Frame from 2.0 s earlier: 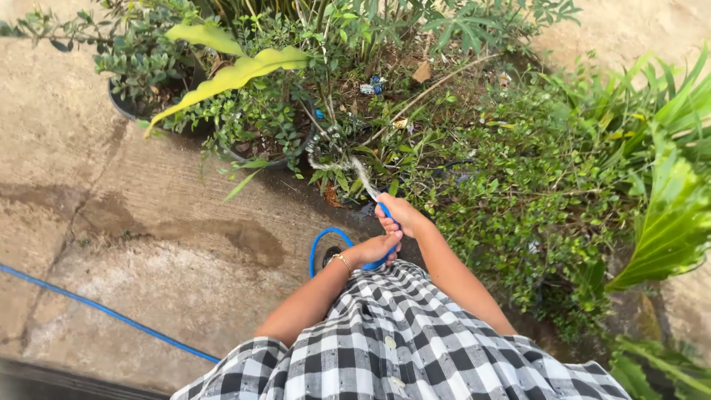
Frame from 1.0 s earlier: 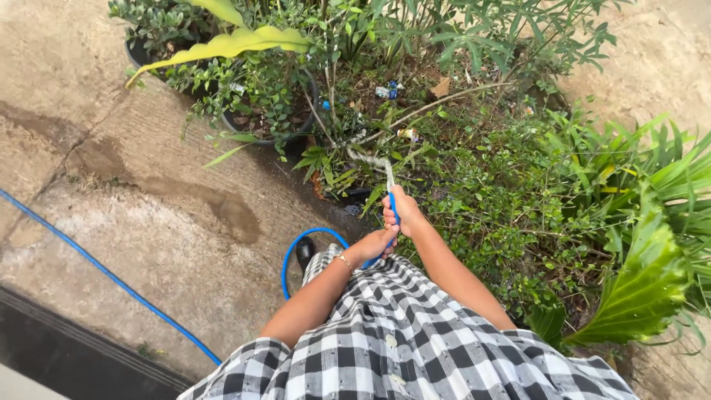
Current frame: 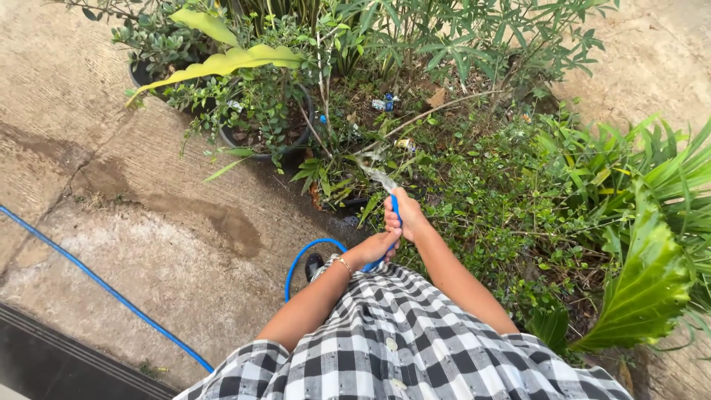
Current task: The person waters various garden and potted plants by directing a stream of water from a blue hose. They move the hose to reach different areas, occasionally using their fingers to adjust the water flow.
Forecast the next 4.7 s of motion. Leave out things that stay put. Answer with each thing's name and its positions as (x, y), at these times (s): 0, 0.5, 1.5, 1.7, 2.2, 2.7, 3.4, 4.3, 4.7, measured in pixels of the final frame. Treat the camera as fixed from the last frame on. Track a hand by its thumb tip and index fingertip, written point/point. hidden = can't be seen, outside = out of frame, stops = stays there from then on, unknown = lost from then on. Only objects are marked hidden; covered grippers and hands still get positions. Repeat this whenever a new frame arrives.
blue garden hose: (396, 207) (394, 213) (392, 214) (391, 213) (395, 215) (396, 206) (390, 200) (385, 234) (379, 259)
left hand: (399, 230)/(396, 248) (403, 236)/(400, 252) (402, 239)/(401, 256) (400, 237)/(398, 255) (403, 238)/(401, 255) (400, 231)/(400, 246) (396, 221)/(398, 236) (386, 257)/(381, 275) (378, 281)/(374, 298)
right hand: (392, 190)/(392, 207) (388, 197)/(391, 214) (388, 198)/(388, 217) (389, 199)/(388, 216) (390, 198)/(391, 216) (393, 190)/(392, 207) (386, 182)/(386, 200) (383, 217)/(380, 234) (379, 241)/(374, 259)

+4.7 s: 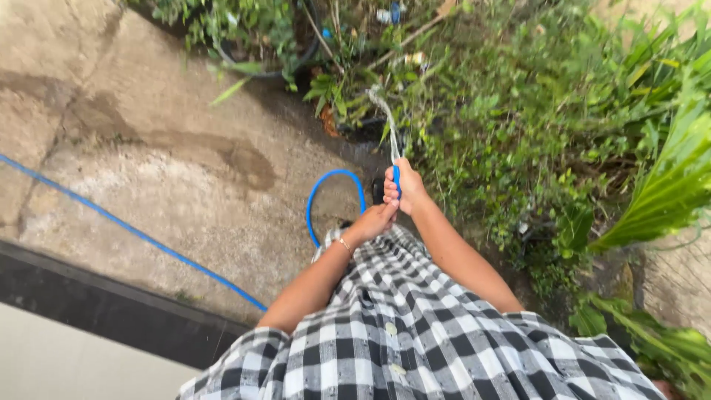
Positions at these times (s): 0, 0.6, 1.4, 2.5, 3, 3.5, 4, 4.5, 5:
blue garden hose: (397, 179) (392, 184) (395, 174) (397, 153) (406, 146) (402, 149) (385, 152) (397, 143) (392, 148)
left hand: (396, 203)/(393, 221) (397, 209)/(391, 228) (394, 196)/(389, 214) (400, 171)/(395, 193) (407, 168)/(405, 188) (409, 172)/(404, 192) (397, 167)/(391, 190) (401, 165)/(396, 187) (406, 170)/(400, 192)
right hand: (396, 160)/(392, 177) (388, 168)/(388, 185) (396, 154)/(390, 172) (397, 134)/(393, 151) (406, 123)/(402, 143) (398, 131)/(398, 148) (379, 140)/(380, 152) (393, 127)/(393, 141) (383, 135)/(389, 149)

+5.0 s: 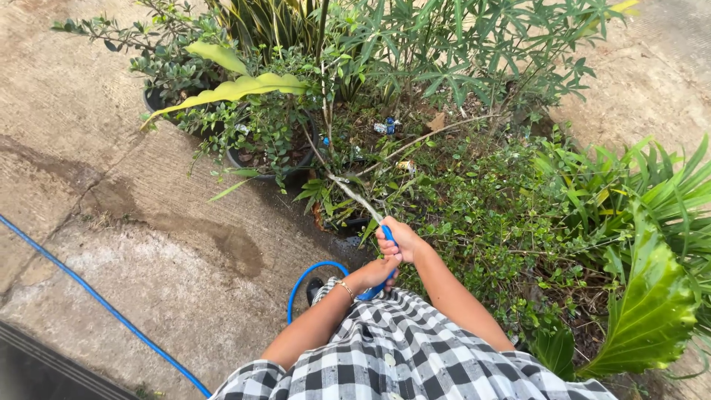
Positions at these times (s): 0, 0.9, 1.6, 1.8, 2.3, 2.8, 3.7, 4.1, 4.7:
blue garden hose: (388, 234) (395, 232) (394, 229) (394, 223) (385, 226) (405, 219) (415, 207) stops
left hand: (401, 256)/(395, 276) (401, 253)/(393, 273) (401, 249)/(394, 270) (398, 244)/(392, 264) (388, 246)/(379, 267) (401, 243)/(394, 261) (408, 229)/(407, 242) stops
right hand: (380, 223)/(385, 236) (390, 217)/(389, 231) (390, 213)/(388, 227) (392, 205)/(389, 221) (382, 212)/(380, 225) (408, 205)/(401, 217) (423, 193)/(414, 200) stops

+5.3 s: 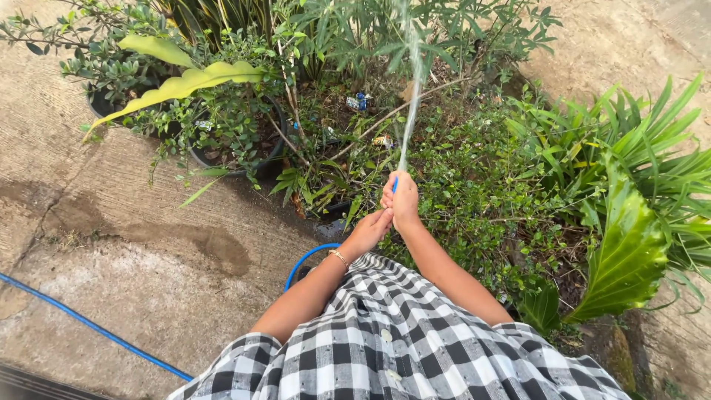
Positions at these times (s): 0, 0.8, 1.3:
blue garden hose: (394, 187) (388, 185) (377, 195)
right hand: (400, 173)/(393, 182) (392, 174)/(386, 183) (379, 177)/(375, 189)

